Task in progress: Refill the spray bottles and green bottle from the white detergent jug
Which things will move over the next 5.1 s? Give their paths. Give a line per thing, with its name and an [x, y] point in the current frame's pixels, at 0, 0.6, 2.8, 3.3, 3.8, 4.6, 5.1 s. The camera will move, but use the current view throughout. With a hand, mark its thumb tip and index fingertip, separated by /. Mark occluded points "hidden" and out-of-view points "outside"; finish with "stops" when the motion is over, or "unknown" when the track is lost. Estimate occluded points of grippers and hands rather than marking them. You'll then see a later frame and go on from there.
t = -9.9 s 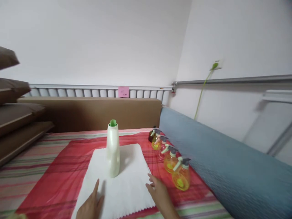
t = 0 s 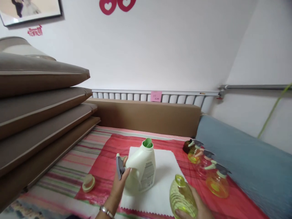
white detergent jug: [142, 168] [146, 164] [149, 175] [148, 175] [145, 172] [141, 166] [144, 164]
yellow translucent spray bottle: [182, 198] [206, 199] [191, 158] [191, 147] [183, 142] [189, 203] [155, 208]
gray and pale green trigger spray head: [120, 166] [127, 150] [136, 157] [135, 158] [129, 157] [120, 157] [102, 156]
left hand: [129, 166]/[124, 155] [138, 158]/[137, 145] [139, 168]/[145, 155] [138, 169]/[144, 155] unknown
right hand: [181, 205]/[182, 183] [205, 206]/[203, 179] [200, 159]/[183, 150] [184, 154]/[176, 152] [172, 156]/[167, 155] [187, 210]/[186, 185] outside/[156, 192]

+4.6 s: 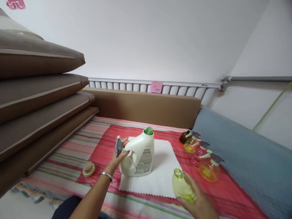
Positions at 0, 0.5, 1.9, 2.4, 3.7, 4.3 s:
yellow translucent spray bottle: [183, 187] [151, 191] [143, 188] [144, 187] [136, 186] [138, 188]
gray and pale green trigger spray head: [119, 146] [101, 145] [128, 158] [134, 159] [112, 151] [116, 149]
left hand: [131, 150]/[131, 142] [116, 149]/[116, 140] [139, 177]/[144, 161] [141, 170]/[147, 166] [120, 150]/[123, 158] [120, 150]/[124, 158]
right hand: [181, 193]/[182, 172] [154, 204]/[152, 177] [144, 205]/[143, 172] [144, 206]/[146, 173] [147, 198]/[144, 175] [148, 178]/[128, 191]

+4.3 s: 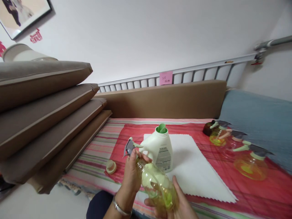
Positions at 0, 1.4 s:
yellow translucent spray bottle: [158, 185] [151, 186]
right hand: [169, 176]/[148, 188] [165, 183]/[149, 187]

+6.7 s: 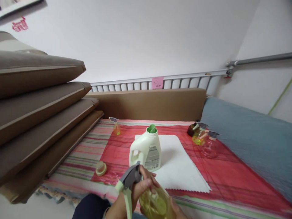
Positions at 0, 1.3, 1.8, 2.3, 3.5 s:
white detergent jug: [146, 150] [146, 150] [147, 151] [152, 152] [162, 153]
yellow translucent spray bottle: [156, 203] hidden hidden [198, 176] [212, 137]
gray and pale green trigger spray head: [129, 179] [110, 160] [126, 148] [138, 150] [151, 149]
left hand: [152, 181]/[152, 186] [128, 151]/[128, 158] [132, 149]/[132, 142] [143, 150]/[142, 141] [148, 146]/[154, 138]

